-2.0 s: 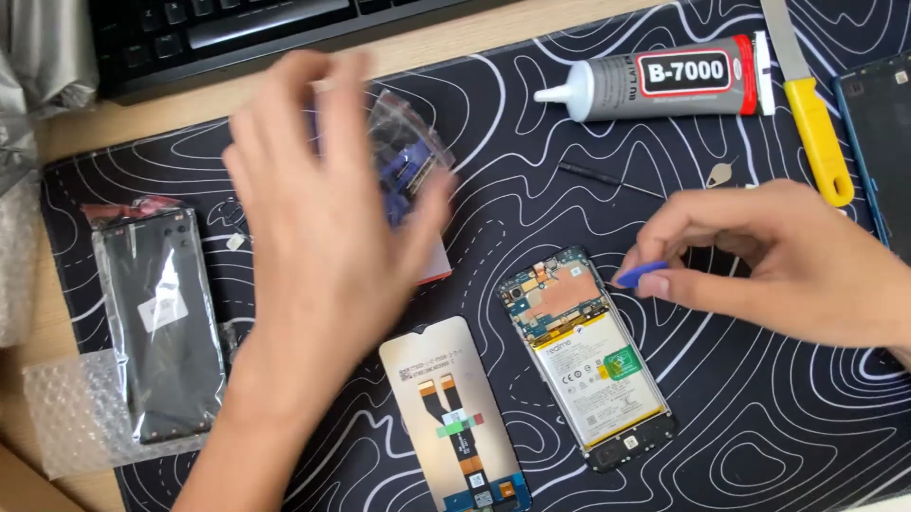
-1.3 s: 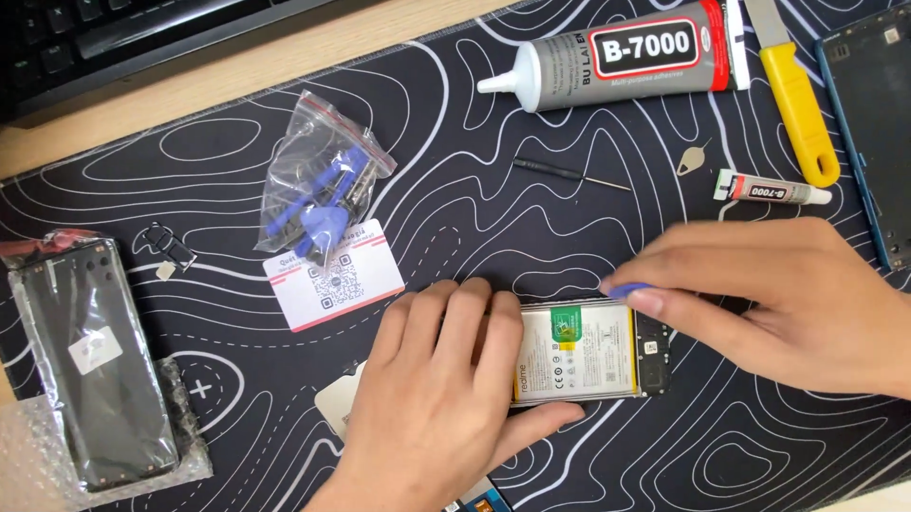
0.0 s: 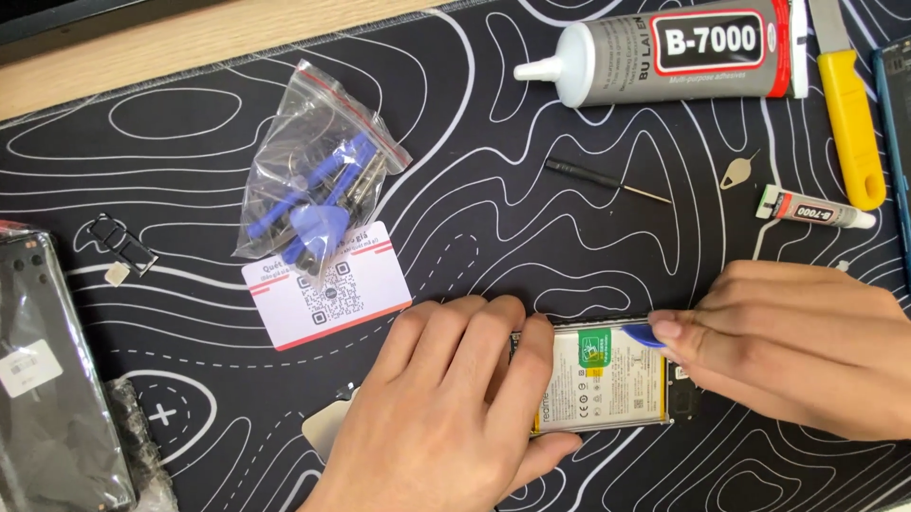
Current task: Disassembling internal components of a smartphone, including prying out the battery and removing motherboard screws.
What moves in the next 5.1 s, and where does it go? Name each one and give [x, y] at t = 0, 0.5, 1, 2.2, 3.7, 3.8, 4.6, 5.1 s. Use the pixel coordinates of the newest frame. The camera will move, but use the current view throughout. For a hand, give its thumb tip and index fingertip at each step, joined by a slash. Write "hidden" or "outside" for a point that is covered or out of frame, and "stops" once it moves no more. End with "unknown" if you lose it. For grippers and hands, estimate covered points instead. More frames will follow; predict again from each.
blue plastic pry pick: [645, 334] [625, 326] [633, 331] [622, 314] [605, 320] [613, 298] [611, 327] [601, 302]
left hand: [586, 419]/[537, 332] [591, 412]/[538, 329] [596, 410]/[542, 325] [575, 424]/[532, 328] [562, 418]/[520, 318] [566, 418]/[519, 316] [502, 430]/[499, 323] [510, 434]/[493, 321]
right hand: [661, 368]/[652, 328] [667, 348]/[651, 332] [667, 356]/[710, 353] [638, 322]/[667, 330] [648, 336]/[638, 342] [632, 308]/[619, 301] [639, 365]/[627, 329] [611, 309]/[666, 311]

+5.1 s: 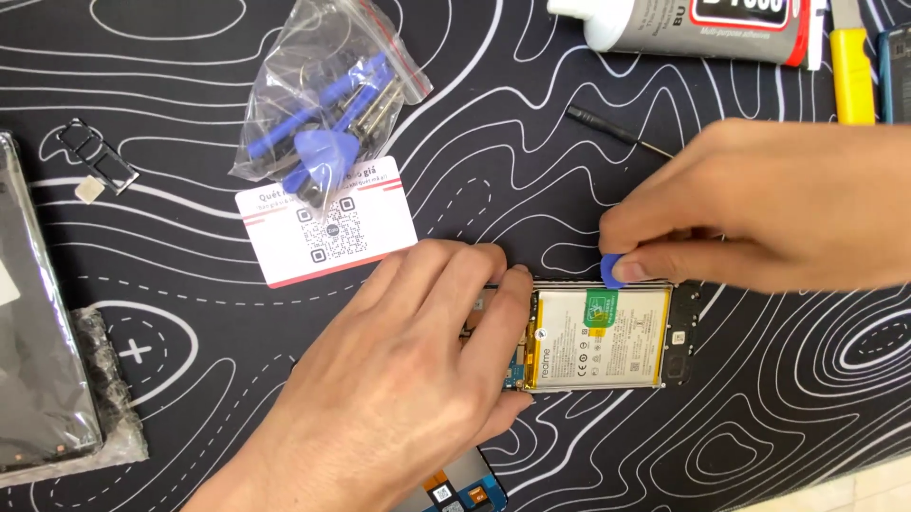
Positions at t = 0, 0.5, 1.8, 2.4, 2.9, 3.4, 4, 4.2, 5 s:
blue plastic pry pick: [612, 270] [614, 275] [606, 284] [672, 272] [727, 239] [679, 240] [651, 230] [651, 226] [718, 243]
opened smartphone with battery: [576, 336] [571, 343] [571, 347] [577, 348] [602, 306] [636, 326] [628, 327] [626, 324] [637, 312]
left hand: [519, 395]/[517, 275] [514, 374]/[512, 281] [521, 399]/[508, 285] [526, 403]/[516, 282] [649, 404]/[497, 304] [643, 431]/[649, 395] [637, 416]/[640, 421] [640, 410]/[631, 424] [714, 471]/[674, 417]
right hand: [623, 277]/[675, 282] [617, 278]/[671, 283] [630, 309]/[657, 293] [683, 274]/[726, 298] [748, 253]/[720, 254] [697, 270]/[708, 247] [661, 237]/[721, 242] [661, 238]/[732, 241] [722, 245]/[731, 277]

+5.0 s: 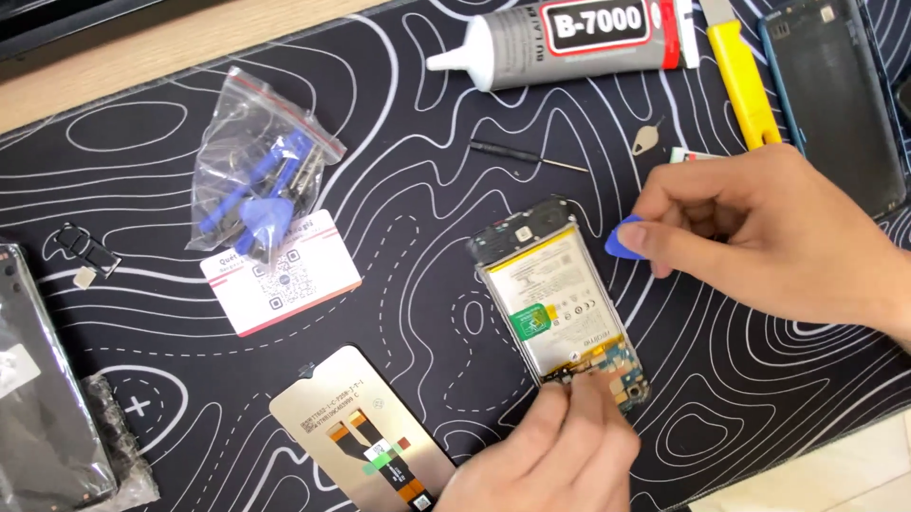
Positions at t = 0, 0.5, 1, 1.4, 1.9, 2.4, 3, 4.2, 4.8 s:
blue plastic pry pick: [623, 239] [614, 251] [613, 261] [610, 275] [538, 309] [525, 315] [541, 293] [521, 304] [531, 314]
opened smartphone with battery: [559, 311] [578, 304] [580, 301] [584, 319] [560, 354] [525, 348] [527, 355] [525, 351] [515, 350]
small black screwdriver: [528, 156] [528, 156] [528, 156] [542, 132] [550, 104] stops
left hand: [630, 447]/[605, 402] [651, 447]/[642, 372] [646, 440]/[639, 383] [526, 360]/[556, 247] [516, 396]/[481, 302] [495, 391]/[453, 307] [496, 406]/[453, 316] [498, 402]/[452, 315] [491, 392]/[443, 307]
right hand: [623, 241]/[643, 268] [613, 256]/[646, 273] [622, 263]/[656, 282] [622, 289]/[661, 304] [548, 322]/[603, 303] [561, 329]/[583, 352] [558, 302]/[513, 267] [574, 316]/[527, 298] [560, 278]/[580, 306]

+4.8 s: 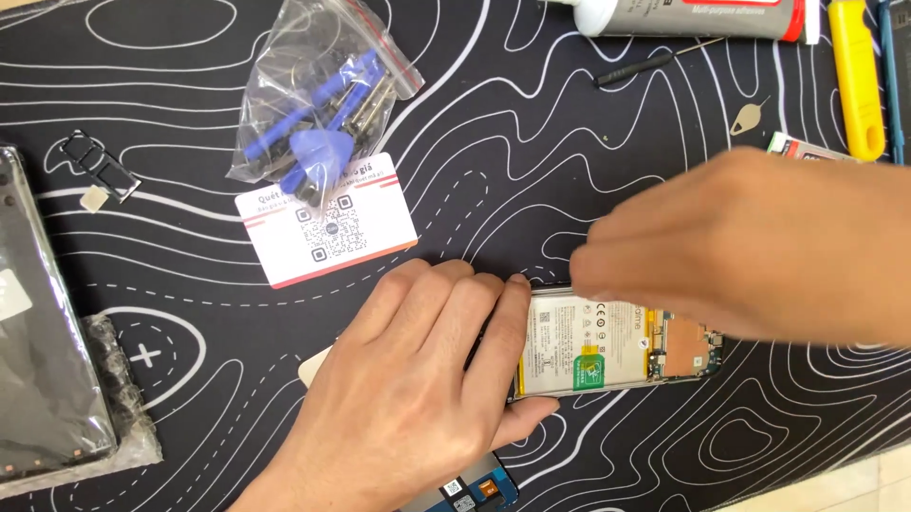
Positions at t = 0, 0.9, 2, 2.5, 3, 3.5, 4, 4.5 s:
blue plastic pry pick: [605, 301] [618, 319] [647, 265] [668, 270] [625, 384] [600, 371] [590, 369] [606, 366]
opened smartphone with battery: [602, 340] [612, 336] [598, 318] [606, 314] [600, 316] [587, 307] [576, 306] [585, 307]
left hand: [569, 384]/[516, 284] [573, 387]/[516, 283] [585, 386]/[496, 300] [586, 382]/[503, 290] [560, 380]/[520, 284] [550, 361]/[515, 284] [543, 369]/[508, 284] [550, 370]/[513, 291]
right hand: [636, 266]/[660, 299] [591, 311]/[621, 333] [650, 246]/[649, 275] [654, 267]/[646, 277] [675, 429]/[637, 386] [656, 423]/[606, 390] [606, 383]/[596, 385] [618, 396]/[609, 396]

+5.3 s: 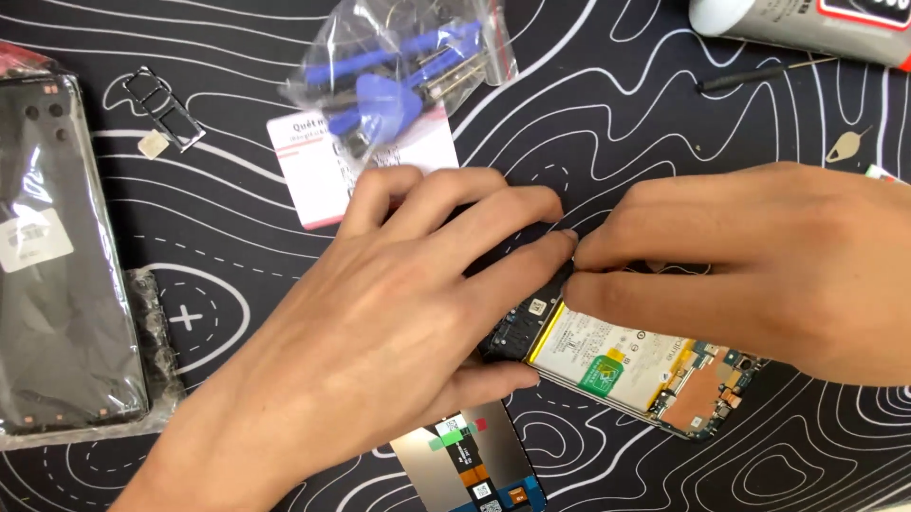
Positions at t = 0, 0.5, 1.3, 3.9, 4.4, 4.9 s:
opened smartphone with battery: [626, 350] [608, 349] [610, 351] [666, 394] [655, 391] [650, 397]
yellow-handled metal pry knife: hidden hidden hidden hidden [846, 236] [817, 250]
left hand: [523, 388]/[553, 253] [525, 375]/[524, 261] [528, 382]/[542, 247] [553, 410]/[622, 281] [549, 409]/[612, 275] [543, 417]/[607, 280]
right hand: [639, 285]/[575, 285] [596, 303]/[575, 280] [675, 325]/[654, 304] unknown

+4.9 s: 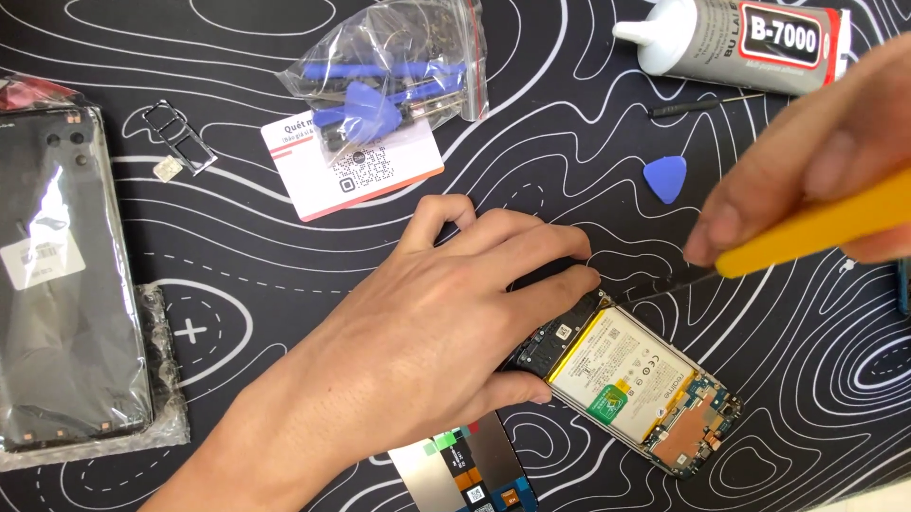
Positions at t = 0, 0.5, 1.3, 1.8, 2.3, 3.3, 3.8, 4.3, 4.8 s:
opened smartphone with battery: [631, 381] [630, 380] [630, 388] [645, 384] [652, 387] [649, 391] [692, 389] [702, 391] [674, 385]
yellow-handled metal pry knife: [762, 253] [594, 134] [528, 108] [573, 145] [571, 104] [517, 124] [559, 137] [639, 153] [744, 184]
left hand: [539, 409]/[589, 281] [540, 414]/[576, 286] [537, 383]/[547, 304] [600, 420]/[594, 365] [646, 424]/[597, 348] [636, 457]/[597, 342] [685, 403]/[675, 360] [691, 391]/[697, 348] [629, 430]/[654, 327]
right hand: [844, 195]/[797, 194] [606, 93]/[547, 75] [519, 81]/[519, 139] [568, 97]/[550, 139] [562, 72]/[558, 156] [504, 101]/[522, 125] [550, 109]/[559, 138] [640, 144]/[617, 151] [758, 175]/[714, 156]

